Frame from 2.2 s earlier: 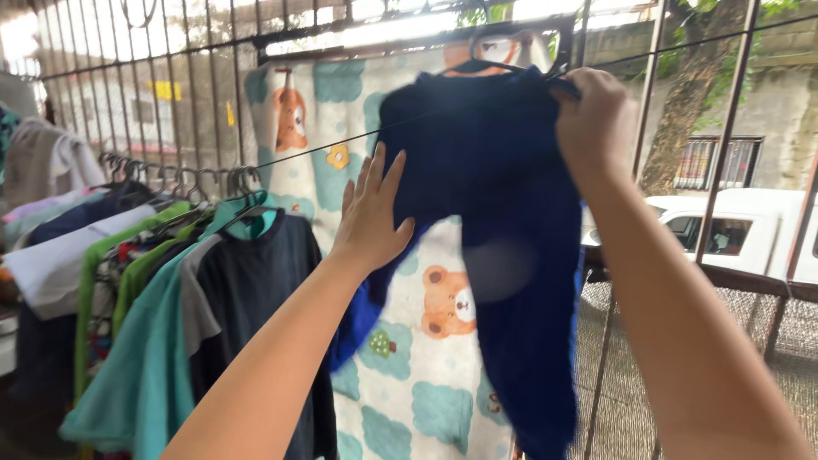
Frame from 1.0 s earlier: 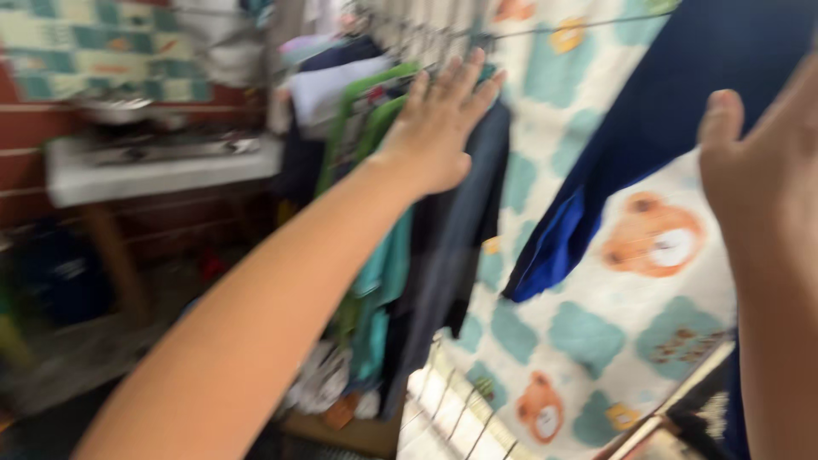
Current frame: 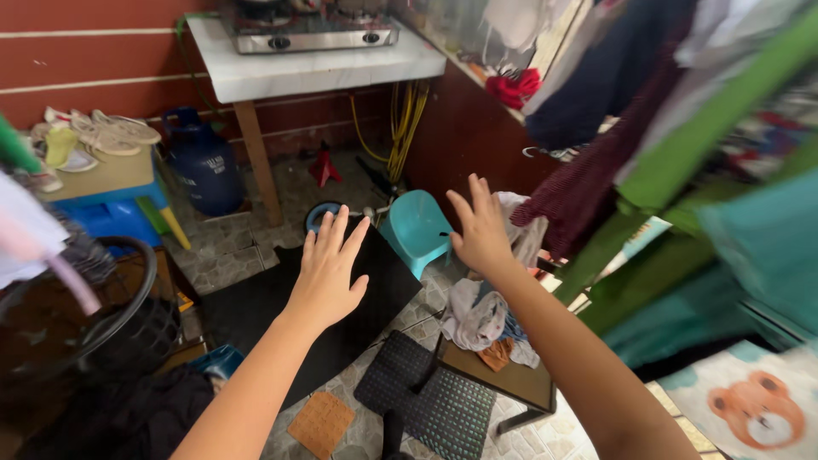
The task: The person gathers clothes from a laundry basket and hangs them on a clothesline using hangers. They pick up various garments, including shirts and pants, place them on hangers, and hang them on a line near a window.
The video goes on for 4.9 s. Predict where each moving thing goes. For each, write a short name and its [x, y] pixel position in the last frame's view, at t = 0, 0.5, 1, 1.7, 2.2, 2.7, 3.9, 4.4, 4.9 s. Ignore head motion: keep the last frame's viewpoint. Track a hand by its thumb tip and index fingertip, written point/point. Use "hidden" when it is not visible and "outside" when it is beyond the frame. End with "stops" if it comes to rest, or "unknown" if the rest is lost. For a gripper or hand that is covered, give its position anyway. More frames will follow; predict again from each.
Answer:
bunch of black hangers: hidden [589, 148] [589, 148] [594, 141] [570, 120] [470, 148] outside outside outside
green plastic hanger: hidden [595, 155] [595, 155] [590, 145] [563, 130] [459, 151] outside outside outside
left hand: [366, 279]/[367, 218] [476, 232]/[475, 193] [548, 215]/[547, 181] [594, 202]/[584, 170] [564, 185]/[559, 153] [487, 206]/[457, 159] outside outside outside
right hand: [454, 237]/[452, 192] [552, 212]/[570, 169] [599, 212]/[636, 168] [603, 182]/[611, 163] [587, 159]/[588, 145] [490, 204]/[492, 180] outside outside outside

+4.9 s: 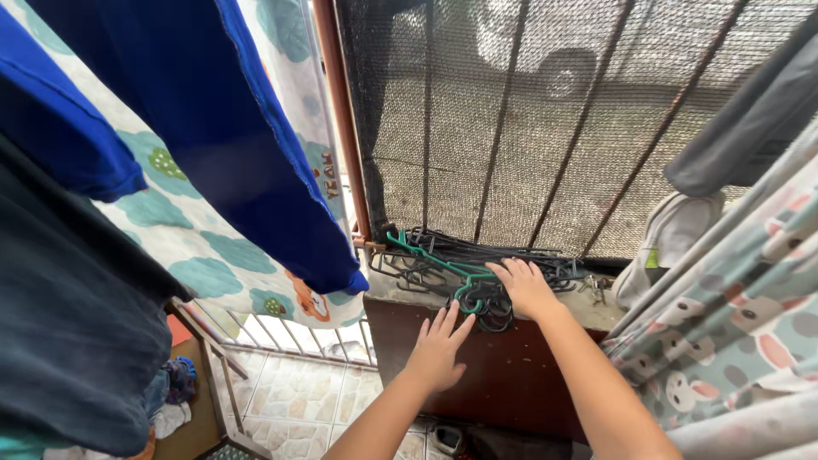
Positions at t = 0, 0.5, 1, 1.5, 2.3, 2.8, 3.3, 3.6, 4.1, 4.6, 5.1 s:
bunch of black hangers: [479, 271] [491, 268] [482, 259] [434, 456] stops
left hand: [461, 369]/[470, 313] [427, 361]/[434, 310] [365, 394]/[365, 340] outside unknown
right hand: [514, 291]/[490, 260] [507, 278]/[495, 258] [489, 277]/[479, 260] [315, 410]/[290, 370] outside outside outside unknown

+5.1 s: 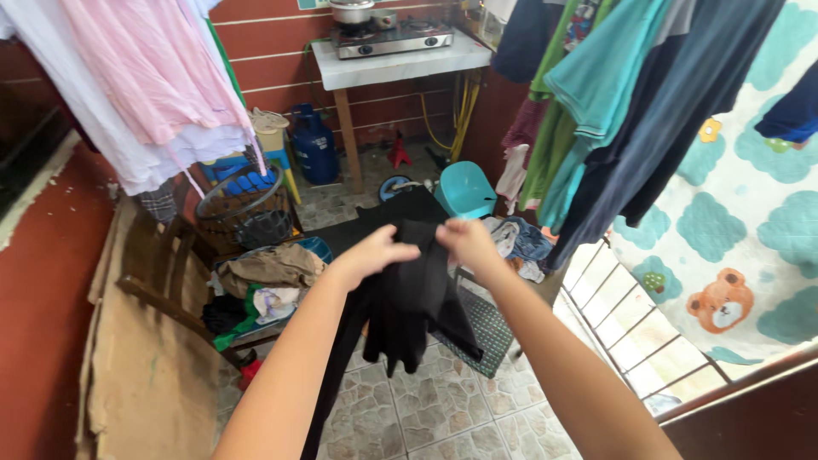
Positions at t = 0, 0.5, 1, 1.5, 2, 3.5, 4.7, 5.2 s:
green plastic hanger: outside outside outside outside outside outside [495, 266] [523, 269]
black pants: [403, 296] [491, 299] [569, 304] [624, 326] [669, 330] [650, 344] [472, 335] [496, 310]
left hand: [414, 248]/[403, 231] [447, 235]/[457, 240] [511, 260]/[509, 246] [551, 251]/[545, 247] [574, 248]/[576, 242] [618, 306]/[634, 300] [399, 254]/[458, 237] [408, 226]/[442, 205]
right hand: [436, 235]/[436, 239] [523, 218]/[523, 225] [621, 206]/[611, 202] [789, 224]/[765, 224] [808, 331]/[817, 321] outside [516, 291]/[519, 287] [536, 278]/[551, 279]

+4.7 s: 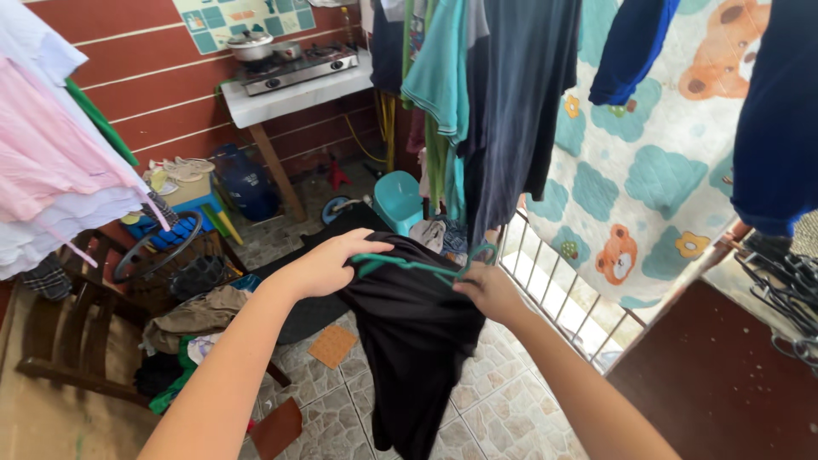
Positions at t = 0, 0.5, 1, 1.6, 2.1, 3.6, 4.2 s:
green plastic hanger: [435, 268] [453, 267] [467, 244] [362, 255] [285, 260] [144, 187] [267, 145]
black pants: [412, 332] [430, 305] [422, 322] [358, 335] [305, 324] [228, 288] [329, 291]
left hand: [341, 275]/[393, 249] [342, 248]/[371, 223] [384, 263]/[381, 252] [273, 299]/[268, 286] [200, 322]/[202, 314] [125, 276]/[134, 260] [240, 224]/[236, 212]
right hand: [458, 287]/[461, 283] [470, 272]/[482, 270] [479, 262]/[494, 232] [421, 256]/[420, 232] [369, 260]/[366, 249] [282, 205]/[267, 181] [400, 173]/[399, 163]

